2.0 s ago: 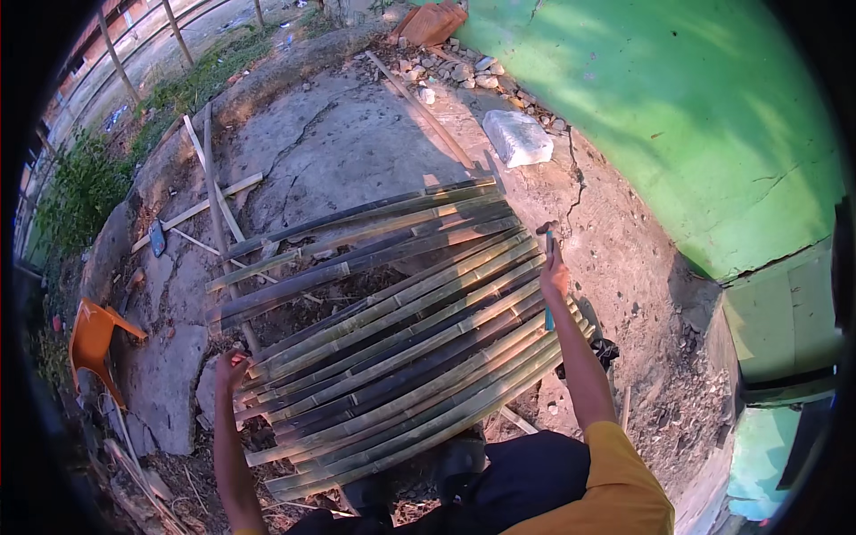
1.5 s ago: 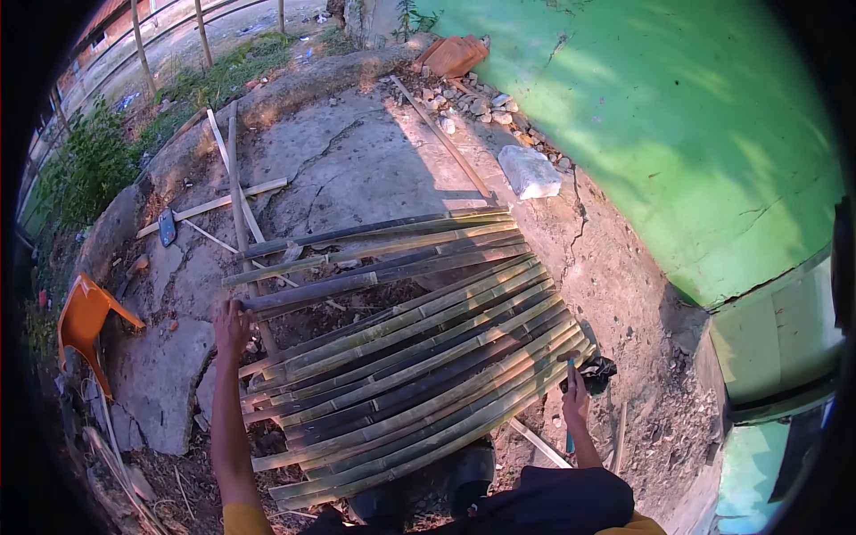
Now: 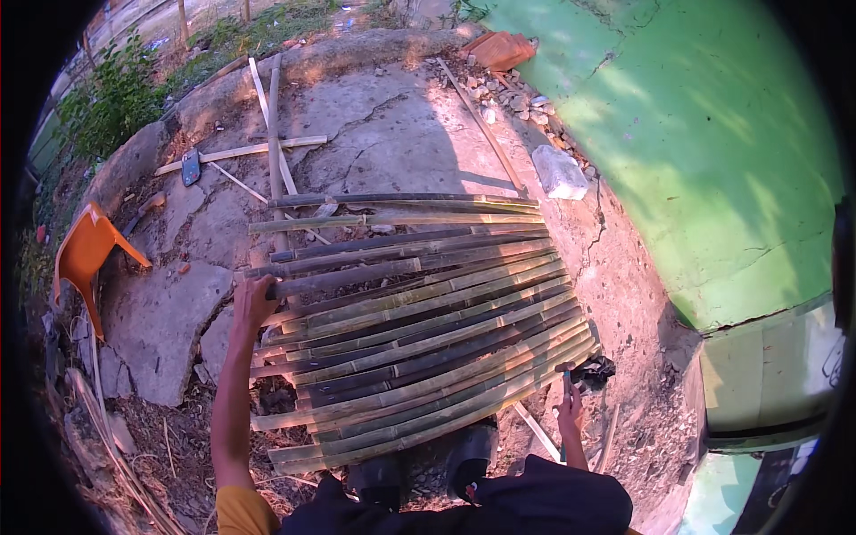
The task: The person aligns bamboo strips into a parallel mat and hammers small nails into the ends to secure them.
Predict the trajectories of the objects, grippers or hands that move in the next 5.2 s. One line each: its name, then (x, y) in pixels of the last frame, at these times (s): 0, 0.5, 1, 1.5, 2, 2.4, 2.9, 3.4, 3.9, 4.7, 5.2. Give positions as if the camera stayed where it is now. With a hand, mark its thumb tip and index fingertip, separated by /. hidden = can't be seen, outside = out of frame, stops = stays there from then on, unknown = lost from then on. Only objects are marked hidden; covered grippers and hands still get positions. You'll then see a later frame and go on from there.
hammer with teal handle: (567, 388) (568, 392) (572, 386) (578, 392) (577, 400) (574, 399) (581, 404) (584, 403) (587, 411) (593, 417) (594, 423)
yellow-green bamboo strip: (399, 219) (399, 219) (399, 219) (399, 219) (399, 219) (399, 219) (390, 227) (393, 242) stops
narrow black bamboo strip: (408, 197) (408, 197) (408, 197) (408, 197) (408, 197) (408, 197) (408, 197) (408, 197) (396, 198) (416, 161) (416, 161)
left hand: (277, 298)/(272, 279) (277, 297)/(276, 287) (284, 298)/(280, 295) (273, 269)/(268, 256) (277, 249)/(270, 235) (277, 268)/(272, 268) (268, 229)/(262, 224) (266, 238)/(262, 235) (272, 213)/(265, 195) (304, 202)/(315, 186) (296, 188)/(307, 174)
right hand: (566, 391)/(569, 381) (566, 393)/(570, 383) (571, 394)/(572, 383) (573, 395)/(574, 385) (573, 396)/(575, 387) (570, 401)/(572, 392) (579, 407)/(581, 398) (582, 408)/(583, 399) (584, 417)/(587, 408) (591, 425)/(594, 416) (590, 434)/(597, 423)

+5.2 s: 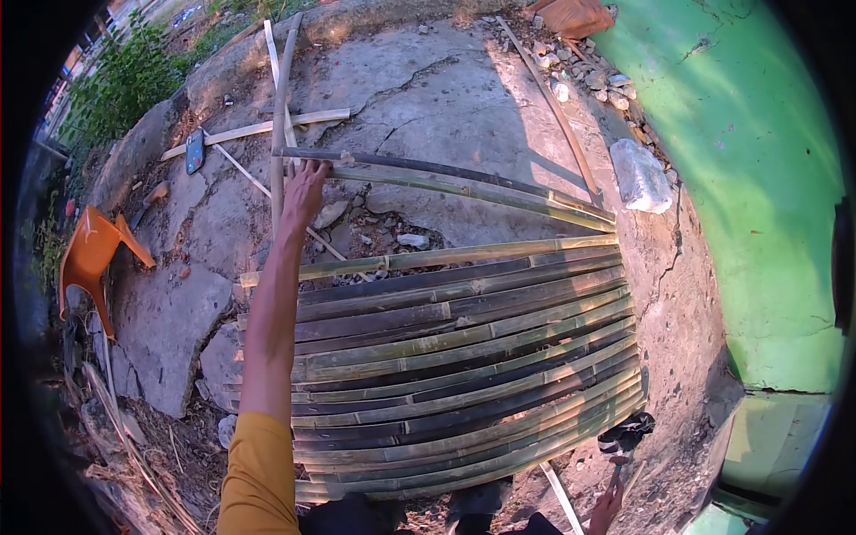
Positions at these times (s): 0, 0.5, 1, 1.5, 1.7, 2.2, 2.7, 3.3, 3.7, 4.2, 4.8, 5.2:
hammer with teal handle: (617, 475) (619, 472) (616, 475) (619, 468) (616, 477) (606, 501) (610, 495) (611, 496) (611, 497) (611, 489) (625, 454) (642, 263)
green bamboo strip: (456, 189) (456, 178) (448, 208) (451, 246) stops
narrow black bamboo strip: (453, 170) (453, 170) (453, 170) (453, 170) (479, 170) (500, 171) (493, 182) (472, 181) (473, 168) (490, 190) (468, 238) (468, 236)
left hand: (313, 176)/(328, 158) (329, 158)/(337, 146) (304, 205)/(312, 194) (314, 213)/(316, 203) (361, 161)/(368, 148) (403, 164)/(410, 161) (401, 162)/(424, 149) (390, 157)/(390, 157) (391, 156)/(397, 147) (368, 187)/(386, 171) (396, 233)/(392, 222) (400, 234)/(392, 222)
right hand: (609, 486)/(620, 475) (610, 487)/(621, 474) (610, 486)/(618, 475) (612, 477)/(619, 466) (610, 486)/(616, 475) (600, 510)/(608, 500) (602, 507)/(611, 496) (599, 508)/(611, 497) (599, 511)/(612, 500) (605, 499)/(612, 488) (622, 461)/(629, 447) (642, 264)/(643, 255)

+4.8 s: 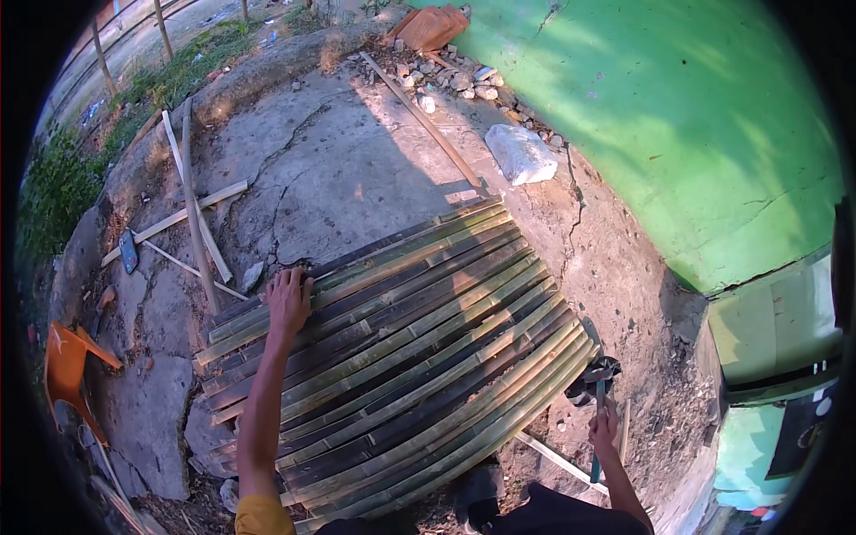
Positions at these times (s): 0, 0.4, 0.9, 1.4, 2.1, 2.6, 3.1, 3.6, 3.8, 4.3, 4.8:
hammer with teal handle: (599, 401) (537, 229) (508, 207) (521, 200) (514, 183) (504, 212) (543, 199) (527, 204) (540, 213) (519, 202) (515, 193)
narrow black bamboo strip: (348, 259) (347, 261) (343, 267) (349, 267) (344, 268) (345, 268) (363, 261) (341, 273) (366, 261) (353, 268) (335, 277)
left hand: (308, 277)/(302, 269) (311, 277)/(302, 269) (308, 282)/(302, 270) (311, 279)/(306, 268) (308, 283)/(302, 273) (309, 282)/(304, 272) (325, 275)/(321, 266) (306, 285)/(301, 275) (328, 273)/(324, 263) (316, 280)/(311, 271) (305, 286)/(300, 277)
right hand: (599, 409)/(601, 394) (536, 230)/(536, 221) (505, 209)/(508, 195) (510, 206)/(515, 190) (513, 195)/(517, 178) (510, 208)/(511, 200) (541, 193)/(541, 180) (525, 199)/(523, 190) (538, 205)/(539, 193) (519, 200)/(514, 188) (512, 203)/(512, 186)

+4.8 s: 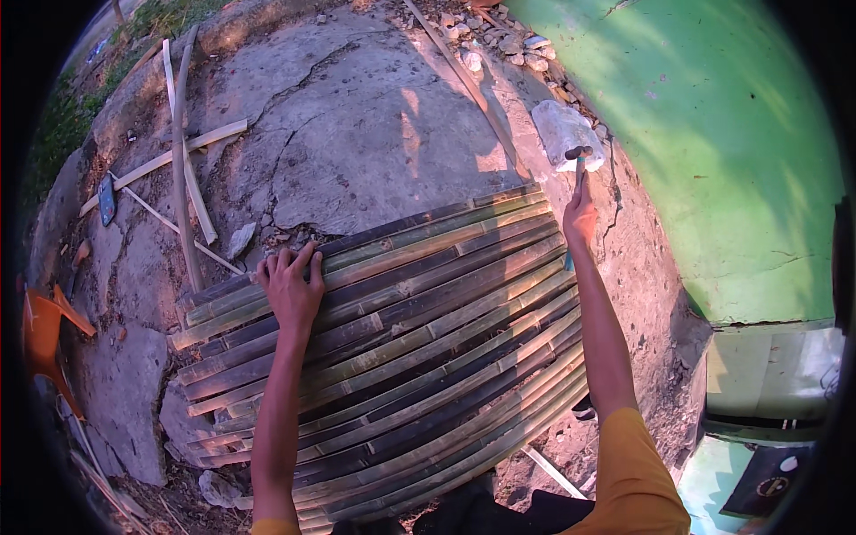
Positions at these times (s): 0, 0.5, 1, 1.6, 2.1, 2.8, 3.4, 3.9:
hammer with teal handle: (579, 181) (581, 196) (560, 188) (600, 237) (647, 411) (633, 444) hidden hidden
narrow black bamboo strip: (360, 241) (395, 230) (364, 241) (360, 238) (364, 232) stops
left hand: (323, 250)/(318, 237) (338, 243)/(335, 232) (326, 249)/(324, 237) (330, 246)/(324, 228) (319, 269)/(287, 239) (314, 383)/(274, 355) (317, 411)/(273, 387) (349, 415)/(325, 385)
right hand: (574, 192)/(577, 172) (572, 199)/(574, 188) (567, 191)/(571, 175) (600, 242)/(599, 228) (650, 418)/(650, 407) (630, 453)/(632, 442) (569, 445)/(575, 439) (555, 455)/(562, 452)

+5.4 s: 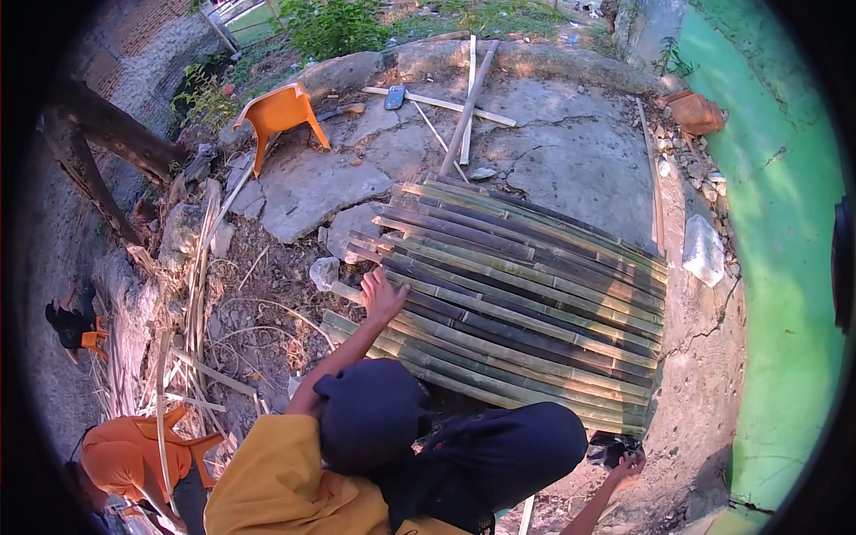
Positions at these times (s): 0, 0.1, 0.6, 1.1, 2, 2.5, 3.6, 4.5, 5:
small metal nail: hidden hidden (623, 393) (610, 407) (535, 319) (497, 341) (517, 349) (510, 348) (509, 349)
left hand: (407, 285)/(380, 266) (404, 286)/(377, 270) (397, 296)/(383, 280) (392, 306)/(379, 290) (438, 265)/(427, 235) (437, 216)/(426, 187) (427, 219)/(418, 194) (406, 232)/(397, 218) (406, 239)/(401, 229)
right hand: (633, 450)/(636, 445) (639, 449)/(642, 443) (620, 387)/(623, 382) (614, 396)/(618, 391) (537, 314)/(537, 309) (497, 337)/(495, 331) (517, 344)/(517, 337) (511, 343)/(511, 337) (511, 346)/(510, 338)

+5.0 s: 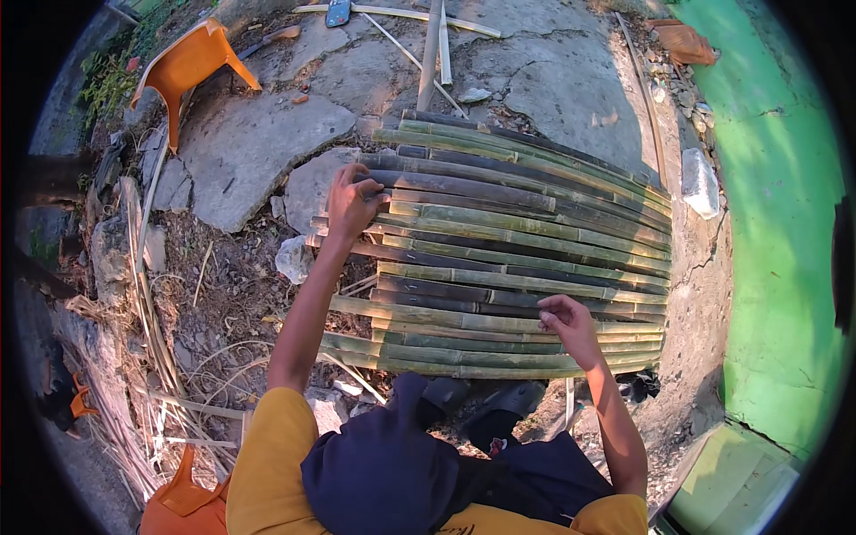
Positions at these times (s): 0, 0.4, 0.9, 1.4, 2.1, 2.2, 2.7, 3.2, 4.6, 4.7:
hammer with teal handle: hidden hidden hidden hidden hidden hidden hidden (612, 404) (517, 292) (502, 269)
small metal nail: (542, 314) (536, 315) (533, 322) (538, 327) (396, 196) (378, 192) (409, 193) (410, 190) (423, 192) (422, 193)
left hand: (386, 194)/(378, 183) (389, 193)/(385, 183) (410, 205)/(408, 189) (533, 334)/(546, 311) (396, 199)/(398, 190) (391, 190)/(392, 182) (401, 195)/(405, 188) (406, 189)/(406, 182) (417, 194)/(419, 178) (416, 193)/(418, 181)
right hand: (544, 312)/(540, 302) (538, 313)/(535, 304) (534, 319)/(535, 299) (548, 318)/(545, 315) (587, 411)/(599, 404) (577, 417)/(590, 413) (577, 417)/(586, 414) (610, 405)/(610, 412) (507, 291)/(504, 287) (494, 267)/(489, 260)

